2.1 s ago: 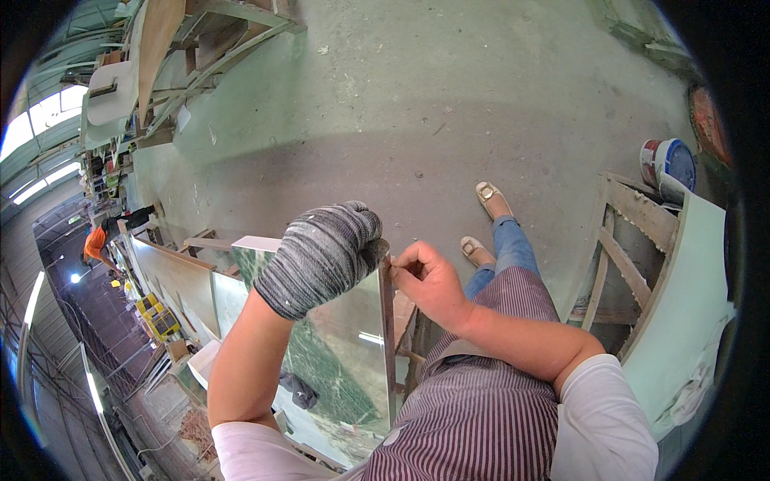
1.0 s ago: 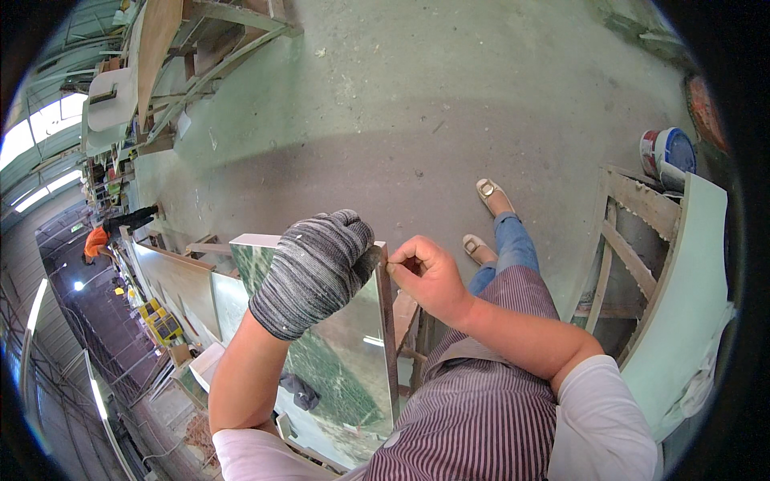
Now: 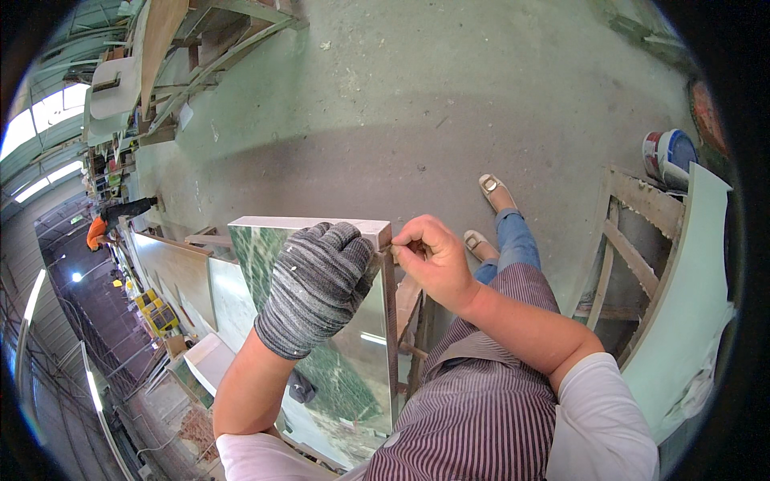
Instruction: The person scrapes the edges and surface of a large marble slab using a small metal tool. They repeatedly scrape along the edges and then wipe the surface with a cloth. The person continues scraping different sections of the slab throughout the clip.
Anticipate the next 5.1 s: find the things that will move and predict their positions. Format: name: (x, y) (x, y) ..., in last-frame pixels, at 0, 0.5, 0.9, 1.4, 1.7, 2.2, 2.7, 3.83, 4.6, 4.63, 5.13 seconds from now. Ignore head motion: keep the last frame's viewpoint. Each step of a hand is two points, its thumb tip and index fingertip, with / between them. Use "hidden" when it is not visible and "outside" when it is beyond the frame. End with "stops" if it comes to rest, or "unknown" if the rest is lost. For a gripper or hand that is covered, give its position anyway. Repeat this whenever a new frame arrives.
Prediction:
thin metal scraper blade: (384, 250) (384, 272) (386, 298) (388, 320) (391, 337) (390, 360) (392, 386) (393, 398) (395, 415) stops
left hand: (367, 261)/(358, 257) (369, 289)/(361, 285) (372, 313)/(364, 311) (373, 341)/(367, 339) (374, 357)/(369, 355) (377, 376)/(372, 377) (380, 402)/(377, 402) (384, 413)/(380, 415) (386, 432)/(387, 427) stops
right hand: (394, 251)/(397, 245) (396, 271)/(398, 265) (398, 291)/(400, 286) (400, 317)/(401, 312) (400, 328)/(401, 324) (399, 352)/(401, 347) (400, 377)/(401, 375) (401, 390)/(402, 388) (402, 405)/(401, 405) stops

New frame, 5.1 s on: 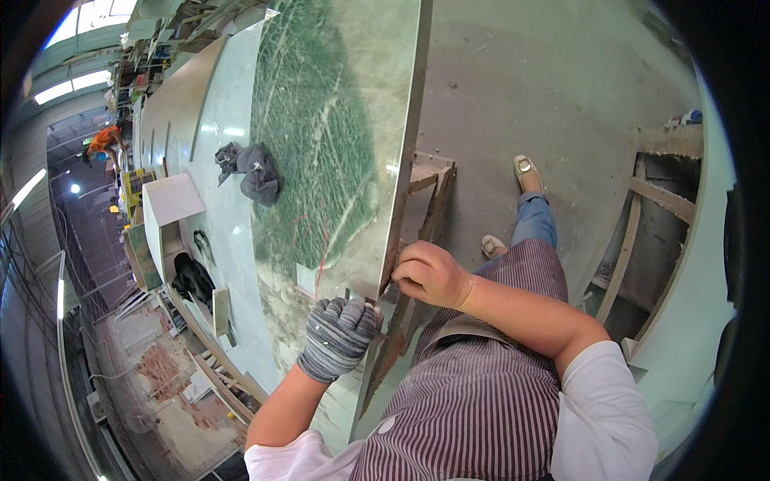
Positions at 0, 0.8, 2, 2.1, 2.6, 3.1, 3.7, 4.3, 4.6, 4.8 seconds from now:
thin metal scraper blade: (384, 292) (406, 373) outside outside (259, 364) (270, 362) (259, 392) (275, 400) stops
small gray rag: (250, 171) (250, 171) (250, 171) (250, 171) (250, 171) (232, 207) (274, 375) (282, 392) stops
left hand: (370, 316)/(370, 312) (392, 390)/(383, 388) outside (249, 475)/(255, 471) (279, 389)/(284, 382) (287, 382)/(294, 377) (277, 405)/(277, 403) (290, 409)/(281, 404) (297, 408)/(290, 404) (296, 413)/(291, 412)
right hand: (400, 284)/(399, 274) (434, 350)/(432, 346) (405, 347)/(389, 345) (399, 327)/(384, 322) (288, 181)/(288, 169) (246, 221)/(239, 217) (263, 376)/(262, 371) (273, 397)/(274, 394) (275, 406)/(276, 402) (278, 406)/(278, 401)

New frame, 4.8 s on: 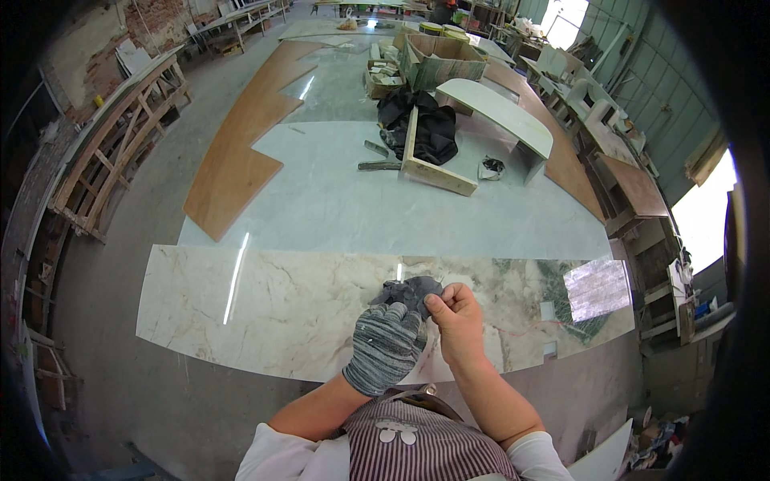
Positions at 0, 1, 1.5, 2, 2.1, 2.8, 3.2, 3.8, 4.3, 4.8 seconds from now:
thin metal scraper blade: (422, 295) (428, 293) (362, 274) (305, 293) (302, 297) (283, 307) (265, 316) (263, 315) (271, 308) (269, 286)
small gray rag: (411, 293) (412, 297) (400, 235) (372, 203) stops
L-shaped beige stone piece: (411, 161) (411, 161) (411, 161) (408, 160) (411, 156) (391, 170) (374, 176) (397, 177) stops
large black cloth: (420, 126) (420, 126) (420, 126) (420, 126) (420, 126) (420, 126) (420, 126) (415, 124) (396, 80) (304, 179)
left hand: (418, 323)/(415, 317) (403, 313)/(402, 314) (352, 302)/(354, 309) (301, 315)/(304, 326) (295, 319)/(299, 328) (275, 327)/(278, 337) (264, 336)/(265, 336) (261, 334)/(262, 336) (266, 328)/(270, 337) (266, 309)/(275, 319)
right hand: (427, 297)/(442, 299) (429, 300)/(440, 287) (417, 222)/(424, 207) (419, 175)/(428, 166) (411, 163)/(425, 157) (396, 189)/(408, 185) (382, 192)/(390, 188) (409, 158)/(414, 150) (414, 45)/(411, 49) (349, 206)/(347, 208)

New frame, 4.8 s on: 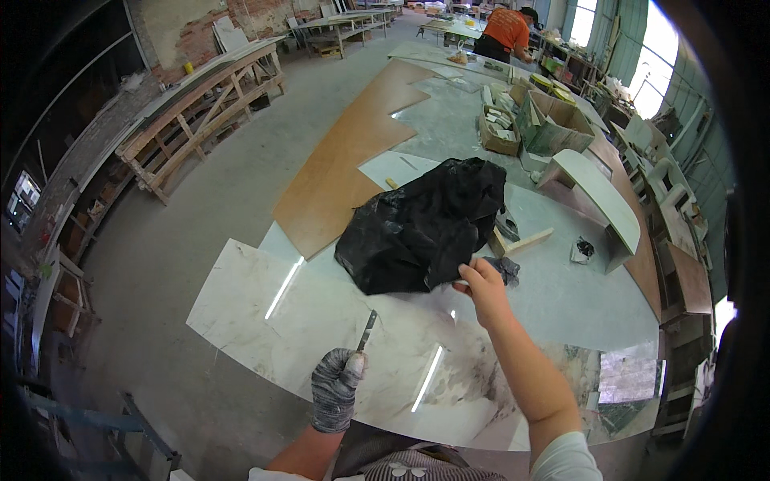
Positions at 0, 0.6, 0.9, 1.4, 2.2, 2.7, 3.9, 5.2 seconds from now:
thin metal scraper blade: (367, 331) (418, 292) (414, 304) (408, 323) (420, 317) hidden hidden (385, 322)
large black cloth: (421, 226) (432, 241) (432, 248) (430, 247) (436, 247) (429, 247) (428, 249) (535, 450)
left hand: (360, 353)/(363, 363) (404, 320)/(404, 323) (411, 328)/(415, 323) (396, 340)/(391, 349) (404, 334)/(403, 342) (409, 323)/(407, 318) (387, 317)/(388, 306) (364, 323)/(369, 324)
right hand: (462, 268)/(457, 268) (421, 316)/(415, 313) (418, 318)/(415, 319) (447, 288)/(442, 290) (443, 286)/(439, 288) (413, 314)/(414, 310) (414, 330)/(422, 326) (399, 359)/(404, 340)

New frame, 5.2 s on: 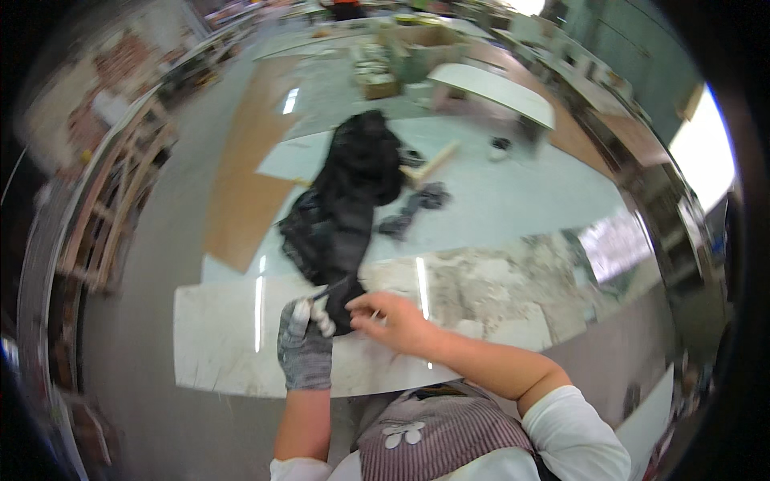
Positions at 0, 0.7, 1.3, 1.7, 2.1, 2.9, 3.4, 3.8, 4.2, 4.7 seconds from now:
thin metal scraper blade: (322, 295) (541, 346) (563, 324) (560, 321) (564, 320) (569, 322) (562, 324) (553, 328) (543, 334) (526, 341)
left hand: (302, 305)/(310, 304) (517, 345)/(511, 343) (572, 320)/(571, 314) (569, 319)/(570, 311) (573, 317)/(575, 314) (574, 318)/(578, 316) (566, 320)/(570, 319) (555, 324)/(559, 323) (545, 330)/(549, 329) (527, 339)/(532, 339)
right hand: (355, 324)/(353, 304) (535, 351)/(533, 348) (546, 332)/(548, 330) (550, 326)/(553, 323) (553, 325)/(555, 325) (559, 326)/(563, 327) (553, 329)/(558, 331) (546, 333)/(552, 335) (535, 338)/(542, 340) (516, 345)/(525, 347)

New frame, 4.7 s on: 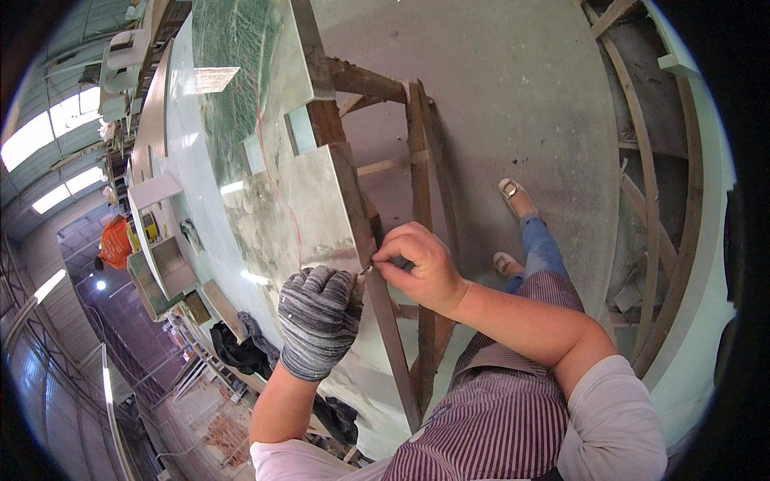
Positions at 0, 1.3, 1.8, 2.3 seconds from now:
thin metal scraper blade: (366, 269) (389, 364) (395, 388) (401, 403)
left hand: (355, 282)/(351, 281) (379, 374)/(378, 376) (387, 397)/(387, 400) (392, 412)/(391, 415)
right hand: (381, 265)/(382, 257) (400, 355)/(400, 355) (405, 381)/(406, 380) (409, 396)/(410, 396)

